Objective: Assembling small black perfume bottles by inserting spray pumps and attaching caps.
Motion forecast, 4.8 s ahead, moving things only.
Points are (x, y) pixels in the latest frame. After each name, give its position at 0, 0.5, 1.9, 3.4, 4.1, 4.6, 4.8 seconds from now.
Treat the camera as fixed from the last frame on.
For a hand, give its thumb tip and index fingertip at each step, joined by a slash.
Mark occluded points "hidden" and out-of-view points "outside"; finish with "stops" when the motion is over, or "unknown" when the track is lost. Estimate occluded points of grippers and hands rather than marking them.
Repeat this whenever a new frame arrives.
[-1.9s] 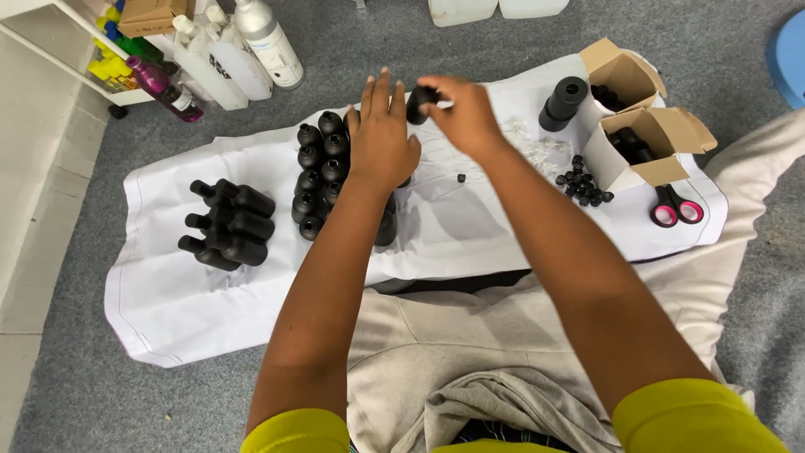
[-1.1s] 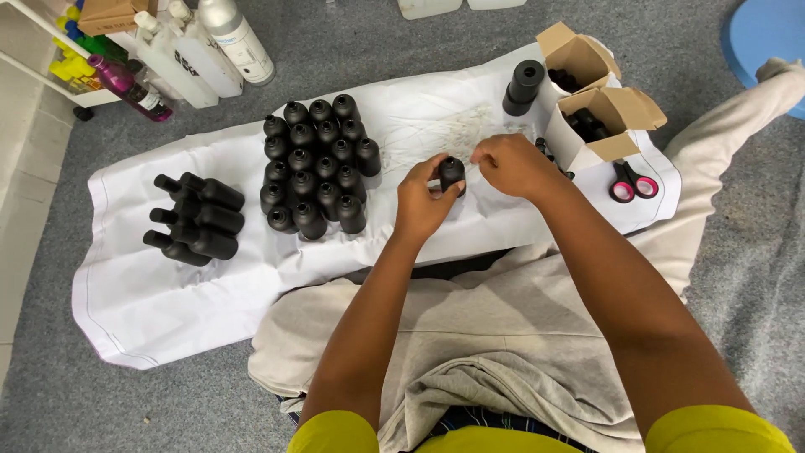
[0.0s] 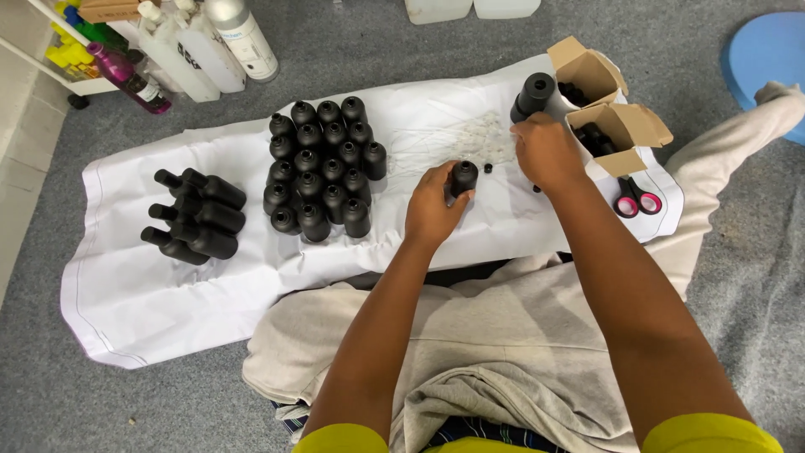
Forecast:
white spray pump with dip tube: hidden hidden (510, 88) (517, 95) (478, 115) stops
left hand: (468, 195)/(454, 162) (467, 192)/(449, 163) (467, 139)/(468, 133) (470, 185)/(455, 156) stops
right hand: (525, 138)/(518, 136) (506, 126)/(508, 131) (494, 87)/(493, 77) (509, 96)/(499, 95) (471, 119)/(463, 117) stops

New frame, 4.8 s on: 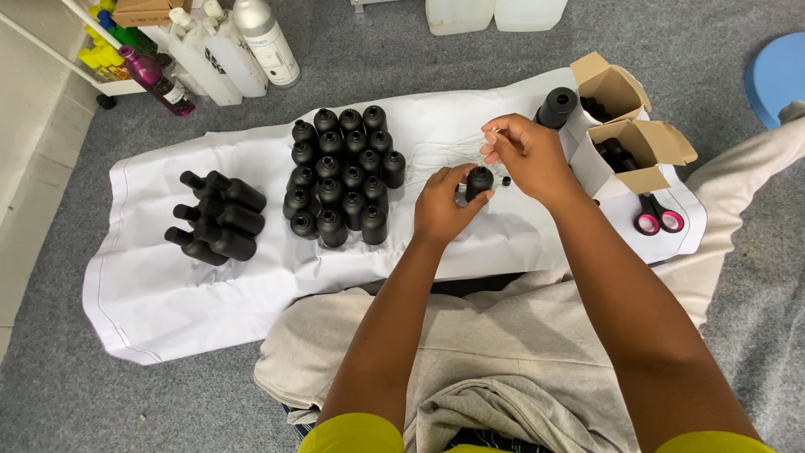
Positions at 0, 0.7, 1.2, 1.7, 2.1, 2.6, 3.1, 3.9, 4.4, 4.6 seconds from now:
white spray pump with dip tube: (496, 132) (494, 136) (492, 138) (486, 137) (485, 138) (486, 147) (483, 152) stops
right hand: (494, 136)/(484, 131) (496, 141)/(485, 136) (494, 144)/(484, 137) (491, 146)/(479, 137) (489, 147)/(479, 139) (492, 150)/(480, 142) (490, 154)/(480, 144) stops

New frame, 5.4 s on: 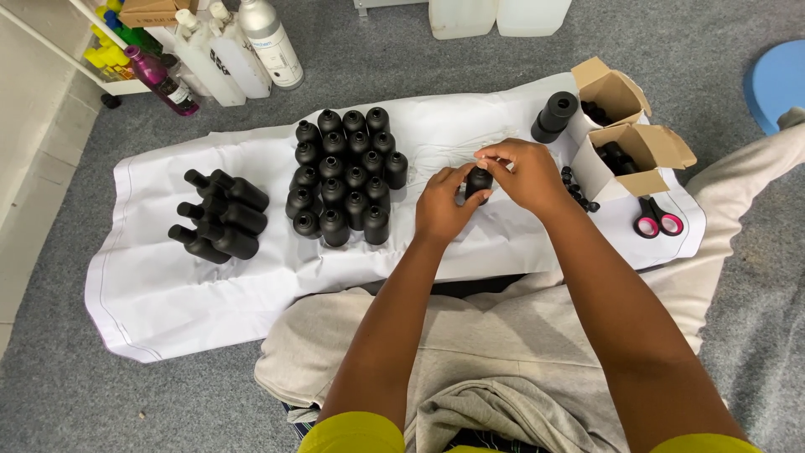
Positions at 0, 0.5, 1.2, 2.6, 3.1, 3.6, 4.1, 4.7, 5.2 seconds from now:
small black perfume bottle: (478, 182) (478, 183) (476, 185) (476, 186) (476, 186) (476, 186) (478, 188) (440, 165) (441, 164)
white spray pump with dip tube: (482, 162) (480, 166) (479, 168) (480, 169) (480, 170) (480, 171) (481, 173) (436, 159) (438, 160)
left hand: (486, 196)/(472, 166) (486, 195)/(472, 166) (484, 196)/(472, 166) (485, 196)/(473, 165) (484, 193)/(478, 159) (484, 192)/(478, 164) (485, 193)/(481, 167) (451, 168)/(432, 150) (451, 170)/(435, 152)
right hand: (485, 163)/(479, 155) (484, 167)/(478, 161) (481, 170)/(481, 162) (484, 173)/(482, 162) (485, 174)/(483, 163) (500, 165)/(495, 163) (501, 160)/(493, 159) (469, 184)/(466, 183) (458, 186)/(459, 184)

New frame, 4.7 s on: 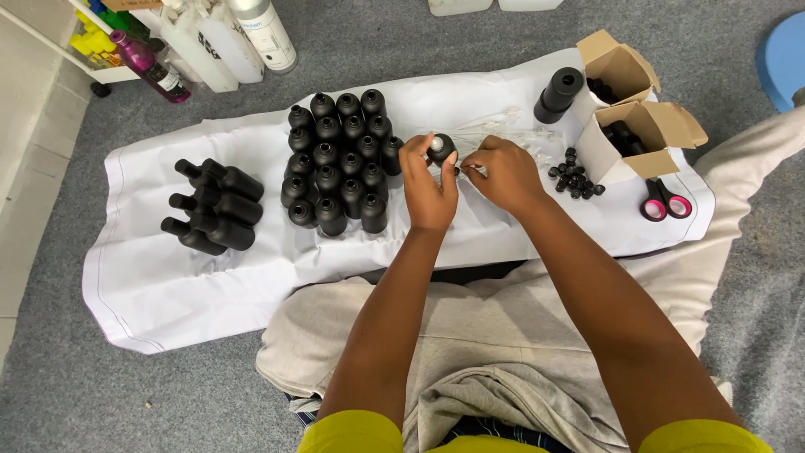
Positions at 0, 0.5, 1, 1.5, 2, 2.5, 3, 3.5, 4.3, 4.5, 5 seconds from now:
small black perfume bottle: (441, 150) (443, 149) (443, 148) (460, 152) (480, 163) (488, 174) (482, 171) stops
white spray pump with dip tube: (436, 143) (439, 145) (440, 144) (456, 147) (479, 154) (487, 158) (483, 156) stops
left hand: (453, 153)/(432, 134) (453, 156)/(435, 137) (455, 155)/(439, 139) (469, 159)/(453, 137) (487, 171)/(479, 147) (497, 178)/(485, 152) (493, 178)/(484, 149) (493, 175)/(479, 139) (616, 146)/(613, 100) (631, 138)/(610, 105) (622, 137)/(603, 116)
right hand: (472, 170)/(468, 168) (460, 172)/(461, 169) (459, 171)/(462, 169) (487, 158)/(488, 150) (555, 164)/(551, 166) (522, 158)/(530, 170) (528, 163)/(534, 168) (540, 160)/(542, 165) (610, 78)/(598, 71) (591, 90)/(589, 83) (601, 113)/(605, 97)

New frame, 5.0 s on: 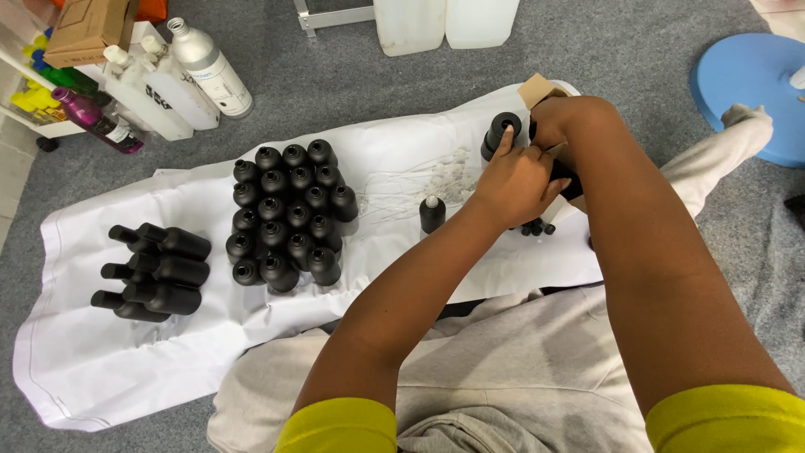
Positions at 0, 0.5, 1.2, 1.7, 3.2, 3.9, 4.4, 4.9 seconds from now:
small black collar cap: hidden hidden hidden hidden (553, 110) (455, 138) (454, 147) (467, 145)
left hand: (562, 183)/(544, 161) (574, 186)/(549, 163) (565, 189)/(545, 155) (570, 186)/(554, 152) (554, 184)/(555, 148) (461, 157)/(451, 134) (453, 160)/(448, 144) (458, 198)/(424, 159)
right hand: (544, 155)/(549, 138) (532, 135)/(523, 128) (532, 134)/(534, 132) (529, 142)/(530, 137) (565, 118)/(540, 118) (462, 142)/(458, 131) (463, 136)/(455, 133) (468, 149)/(464, 137)

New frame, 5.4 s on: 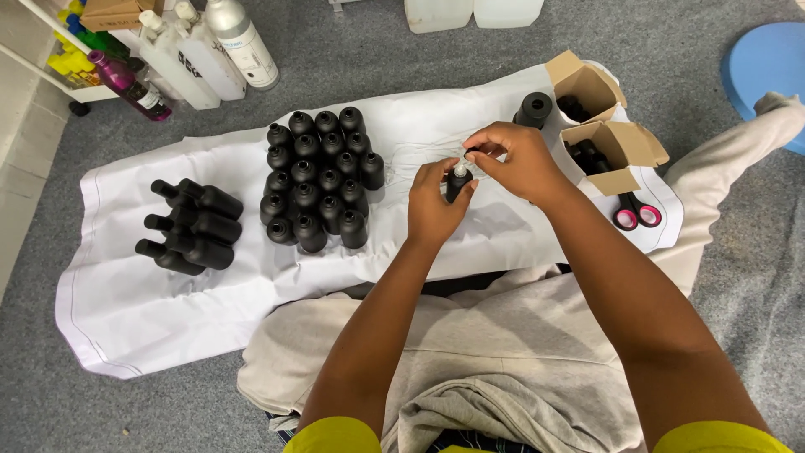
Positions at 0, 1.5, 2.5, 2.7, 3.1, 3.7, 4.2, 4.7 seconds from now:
small black collar cap: (470, 154) (464, 170) (463, 168) (464, 167) (463, 171) hidden hidden hidden
left hand: (474, 184)/(455, 160) (471, 189)/(451, 168) (465, 192)/(453, 175) stops
right hand: (473, 156)/(467, 146) (459, 174)/(460, 165) (463, 172)/(456, 165) (461, 171)/(459, 160) (463, 174)/(460, 164) stops

